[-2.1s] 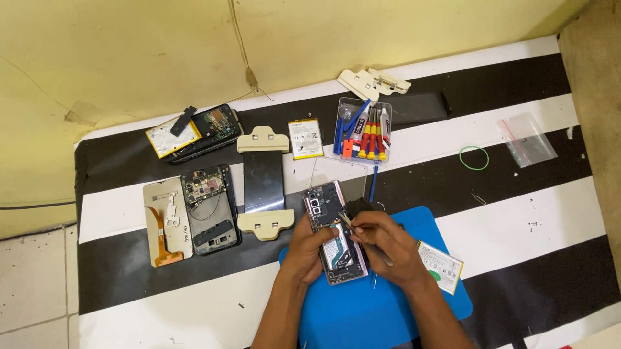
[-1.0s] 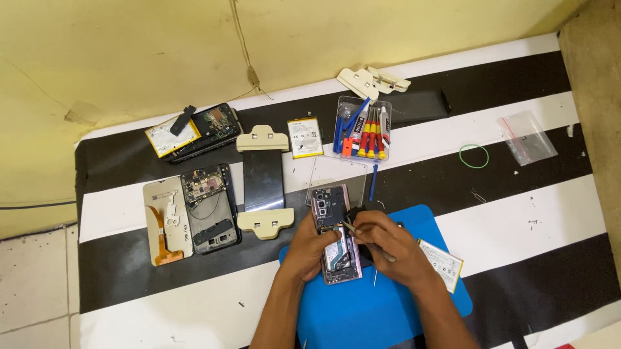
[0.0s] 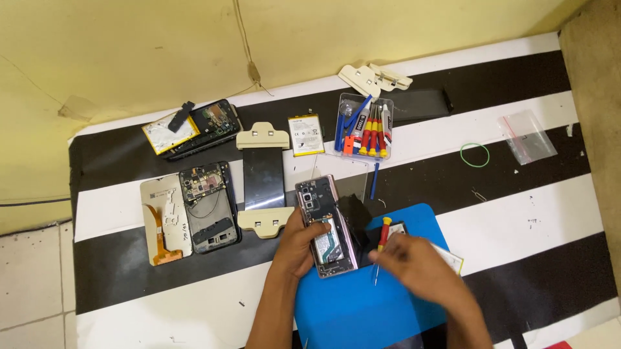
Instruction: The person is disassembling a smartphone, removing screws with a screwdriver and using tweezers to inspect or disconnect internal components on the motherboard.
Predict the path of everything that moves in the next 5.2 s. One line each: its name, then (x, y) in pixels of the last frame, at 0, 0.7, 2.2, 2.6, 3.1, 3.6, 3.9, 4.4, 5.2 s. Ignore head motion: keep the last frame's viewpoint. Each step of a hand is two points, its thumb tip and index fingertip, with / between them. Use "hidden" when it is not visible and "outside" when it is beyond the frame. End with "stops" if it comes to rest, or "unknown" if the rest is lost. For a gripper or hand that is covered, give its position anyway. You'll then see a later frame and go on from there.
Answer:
red and yellow screwdriver: (384, 234) (401, 201) (359, 219) (400, 208) (407, 203) (392, 208) (389, 210) (381, 212) (378, 219)
left hand: (331, 227)/(326, 203) (337, 236)/(332, 203) (339, 225)/(335, 204) (330, 224)/(331, 200) (298, 197)/(321, 183) (293, 200)/(321, 185) stops
right hand: (371, 255)/(378, 265) (397, 209)/(410, 180) (360, 224)/(374, 210) (397, 209)/(437, 196) (406, 205)/(444, 191) (387, 214)/(420, 194) (384, 215)/(416, 197) (378, 217)/(403, 193) (372, 221)/(401, 204)

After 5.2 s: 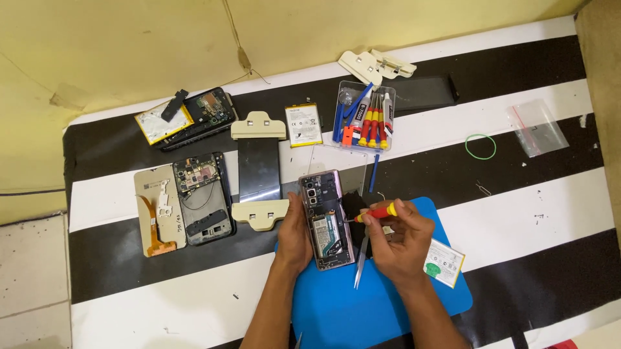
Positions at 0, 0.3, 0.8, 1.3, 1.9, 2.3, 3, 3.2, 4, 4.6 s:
red and yellow screwdriver: (375, 213) (383, 201) (385, 198) (387, 197) (389, 197) (382, 195) (384, 196) (388, 194) (382, 202) (381, 202)
left hand: (291, 195)/(319, 179) (308, 185)/(307, 179) (323, 224)/(321, 187) (324, 221)/(326, 190) (328, 221)/(329, 195) (329, 222)/(329, 195) (330, 224)/(330, 197) (331, 223)/(331, 197) (332, 225)/(331, 194) (327, 214)/(330, 187)
right hand: (369, 215)/(399, 198) (375, 203)/(405, 192) (380, 198)/(409, 186) (385, 194)/(412, 184) (385, 193)/(413, 186) (385, 192)/(405, 189) (383, 191)/(403, 187) (386, 191)/(413, 184) (374, 199)/(382, 175) (373, 208)/(360, 188)

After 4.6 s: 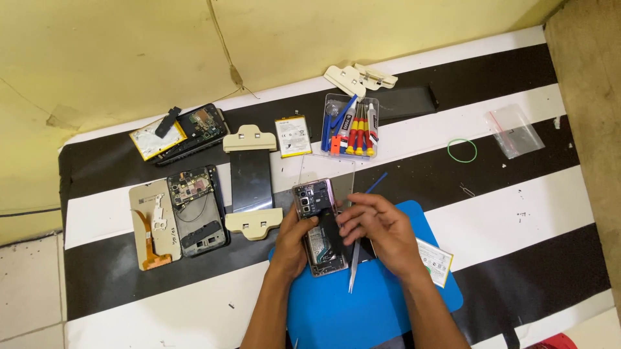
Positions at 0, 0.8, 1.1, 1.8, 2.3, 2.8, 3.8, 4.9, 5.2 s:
opened pink-framed smartphone: (320, 228) (317, 223) (316, 222) (318, 223) (323, 224) (317, 225) (312, 227) (286, 212) (283, 212)
black motherboard cover with charging coil flap: (327, 218) (319, 211) (319, 209) (319, 214) (323, 216) (376, 196) (391, 196) (389, 220) (389, 220)
left hand: (317, 222)/(319, 195) (317, 210)/(314, 188) (318, 210)/(315, 187) (316, 221)/(314, 187) (323, 217)/(323, 189) (317, 229)/(318, 190) (302, 228)/(315, 192) (253, 216)/(274, 176) (252, 215)/(273, 174)
right hand: (360, 213)/(348, 195) (329, 238)/(336, 208) (334, 242)/(331, 215) (344, 222)/(334, 218) (333, 223)/(336, 203) (387, 202)/(385, 196) (403, 190)/(396, 194) (305, 295)/(291, 276) (302, 291)/(307, 288)

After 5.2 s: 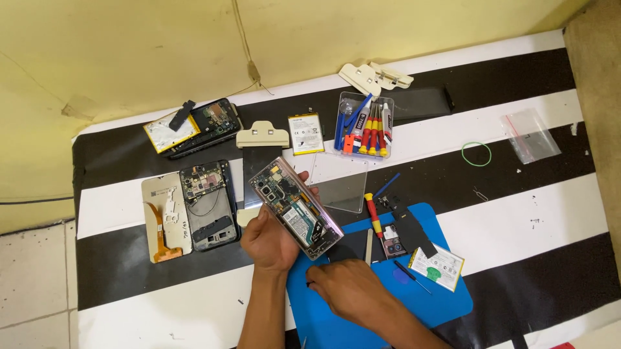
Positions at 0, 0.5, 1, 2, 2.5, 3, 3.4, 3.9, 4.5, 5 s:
opened pink-framed smartphone: (296, 208) (309, 212) (320, 214) (324, 218) stops
metal tweezers: (369, 249) (369, 249) (376, 256) (391, 210) (400, 210) (393, 216) (400, 213) (385, 214) (396, 212) (394, 202)
left hand: (266, 210)/(286, 170) (298, 213)/(299, 175) (324, 214)/(314, 180) (336, 210)/(322, 181) (348, 223)/(323, 185) stops
right hand: (310, 287)/(315, 284) (373, 258)/(373, 261) (366, 241)/(375, 251) (378, 215)/(375, 210) (385, 215)/(384, 212) (375, 220)/(375, 219) (379, 220)/(381, 218) (370, 221)/(373, 219) (371, 217)/(373, 215) (385, 204)/(384, 203)

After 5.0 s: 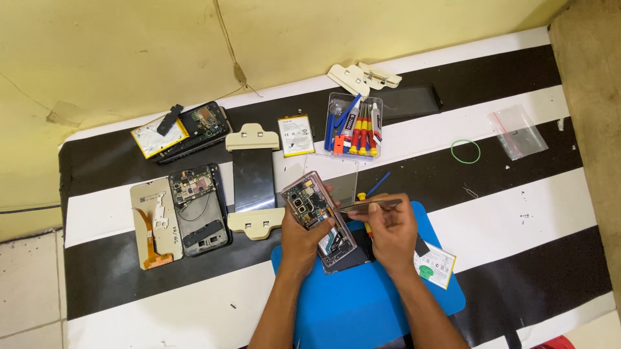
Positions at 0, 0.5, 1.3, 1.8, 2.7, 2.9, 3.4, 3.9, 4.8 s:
metal tweezers: (371, 206) (369, 211) (360, 217) (371, 204) (367, 204) (369, 206) (363, 218) (349, 236) (363, 214)
left hand: (338, 222)/(315, 188) (337, 221)/(315, 187) (334, 218)/(314, 185) (335, 219)/(316, 186) (318, 204)/(312, 183) (317, 204)/(312, 183) (313, 203)/(303, 184) (304, 203)/(294, 181) (311, 203)/(300, 183)
right hand: (375, 204)/(375, 204) (369, 209)/(370, 209) (362, 217)/(362, 214) (376, 204)/(376, 205) (375, 204)/(370, 203) (373, 205)/(370, 205) (362, 218)/(367, 220) (344, 239)/(353, 227) (363, 216)/(368, 218)

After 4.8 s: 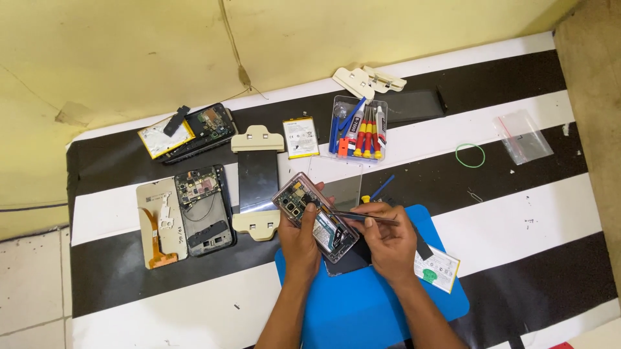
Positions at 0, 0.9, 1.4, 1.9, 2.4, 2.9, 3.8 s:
opened pink-framed smartphone: (316, 217) (325, 223) (333, 229) stops
metal tweezers: (367, 217) (397, 201) (383, 204) (386, 205) (378, 213) (356, 218) (354, 214)
left hand: (315, 205)/(304, 185) (314, 207)/(319, 185) (304, 204)/(338, 191) (303, 202)/(336, 191) (310, 203)/(335, 191) (307, 206)/(328, 189) (311, 205)/(325, 185)
right hand: (368, 219)/(373, 221) (402, 195)/(401, 193) (385, 197)/(388, 193) (383, 202)/(390, 199) (378, 212)/(387, 207) (361, 220)/(365, 211) (361, 214)/(365, 208)

